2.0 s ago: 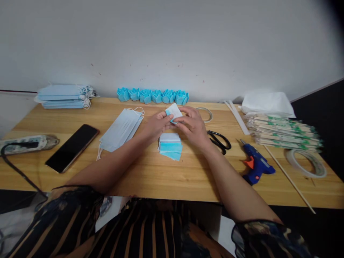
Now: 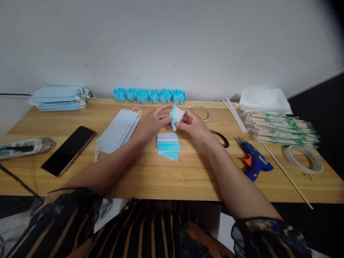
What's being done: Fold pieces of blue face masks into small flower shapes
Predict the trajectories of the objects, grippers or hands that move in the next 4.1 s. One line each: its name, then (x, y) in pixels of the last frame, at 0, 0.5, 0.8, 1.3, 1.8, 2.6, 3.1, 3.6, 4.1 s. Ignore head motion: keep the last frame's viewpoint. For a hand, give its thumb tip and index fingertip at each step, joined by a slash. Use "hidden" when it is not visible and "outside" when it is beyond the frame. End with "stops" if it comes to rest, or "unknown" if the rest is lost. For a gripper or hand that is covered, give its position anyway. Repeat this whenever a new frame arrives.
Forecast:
small blue and white mask piece: (176, 116) (175, 122) (174, 122) (175, 122) (175, 124) (171, 122) (170, 122) (173, 121) (176, 121)
left hand: (173, 117)/(173, 106) (174, 120)/(175, 119) (173, 117)/(170, 123) stops
right hand: (174, 124)/(172, 110) (179, 117)/(180, 118) (180, 118)/(179, 118) (184, 110)/(178, 112) (180, 118)/(179, 119) (180, 120)/(175, 122) (178, 121)/(173, 121) (181, 113)/(178, 112) (178, 115)/(182, 122)

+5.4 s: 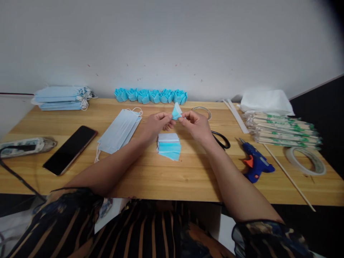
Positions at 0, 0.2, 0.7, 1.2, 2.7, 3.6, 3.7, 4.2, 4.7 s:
left hand: (172, 116)/(173, 122) (173, 116)/(173, 122) (173, 117)/(174, 123) (174, 117)/(174, 124) (177, 122)/(175, 126) (177, 117)/(175, 122) (177, 118)/(175, 122) (173, 114)/(172, 122) (177, 121)/(173, 123)

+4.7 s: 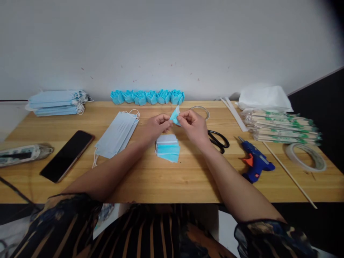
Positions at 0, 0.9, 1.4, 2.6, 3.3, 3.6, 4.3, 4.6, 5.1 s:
small blue and white mask piece: (175, 116) (174, 119) (178, 125) (176, 118) (175, 118) (176, 120) (174, 119) (177, 117) (177, 117)
left hand: (174, 122)/(171, 124) (174, 121)/(169, 126) (178, 126)/(172, 130) (171, 117)/(167, 126) (173, 120)/(169, 126) (174, 122)/(169, 128) (172, 120)/(168, 126) (168, 114)/(169, 124) (171, 117)/(169, 124)

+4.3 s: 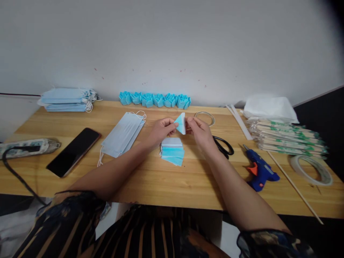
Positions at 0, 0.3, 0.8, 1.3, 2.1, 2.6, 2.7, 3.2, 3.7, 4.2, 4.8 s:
small blue and white mask piece: (181, 123) (184, 121) (184, 121) (181, 122) (181, 122) (179, 118) (178, 118) (176, 116) (179, 117) stops
left hand: (179, 124)/(174, 130) (176, 118)/(175, 127) (178, 121)/(175, 128) (180, 122)/(176, 128) (180, 123)/(176, 130) (180, 120)/(178, 128) (180, 120)/(178, 128) (175, 117)/(177, 125) (180, 119)/(180, 128) (179, 121)/(181, 129) (180, 124)/(179, 130)
right hand: (186, 117)/(185, 125) (183, 120)/(186, 127) (184, 119)/(187, 126) (181, 120)/(183, 126) (186, 119)/(188, 112) (178, 125)/(182, 122) (180, 124)/(182, 124) (181, 124)/(181, 125) (183, 124)/(184, 125) (184, 124)/(185, 126) (183, 124)/(184, 124)

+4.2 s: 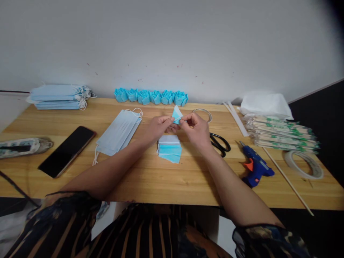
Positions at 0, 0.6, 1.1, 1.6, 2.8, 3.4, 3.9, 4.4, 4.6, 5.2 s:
small blue and white mask piece: (177, 115) (176, 116) (179, 117) (185, 115) (177, 118) (175, 116) (175, 116) (178, 119) stops
right hand: (181, 121)/(182, 123) (180, 121)/(181, 121) (179, 118)/(182, 124) (184, 114)/(186, 120) (181, 117)/(180, 120) (179, 120)/(181, 124) (178, 122)/(181, 127) (179, 119)/(181, 125) (181, 118)/(184, 125) (178, 120)/(181, 127)

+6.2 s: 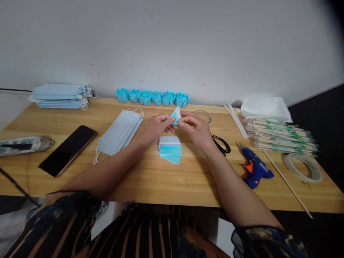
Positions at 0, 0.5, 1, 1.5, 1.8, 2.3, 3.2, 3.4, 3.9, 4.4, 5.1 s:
small blue and white mask piece: (176, 116) (177, 117) (176, 116) (175, 116) (175, 117) (177, 118) (178, 118) (178, 118) (178, 119) (178, 122) (179, 127)
left hand: (179, 116)/(174, 127) (179, 117)/(175, 127) (177, 115)/(173, 125) (177, 116)/(173, 124) (178, 117)/(174, 125) (180, 119)/(176, 127) (180, 119)/(176, 127) (179, 120)/(177, 127) (180, 123)/(177, 127) (181, 126)/(178, 129) (182, 129)/(179, 131)
right hand: (178, 123)/(178, 125) (178, 121)/(181, 125) (177, 128)/(177, 117) (177, 126)/(174, 125) (178, 126)/(174, 126) (178, 125)/(177, 128) (178, 124)/(182, 114) (179, 124)/(181, 112) (179, 124)/(179, 110) (181, 121)/(179, 116) (182, 124)/(180, 123)

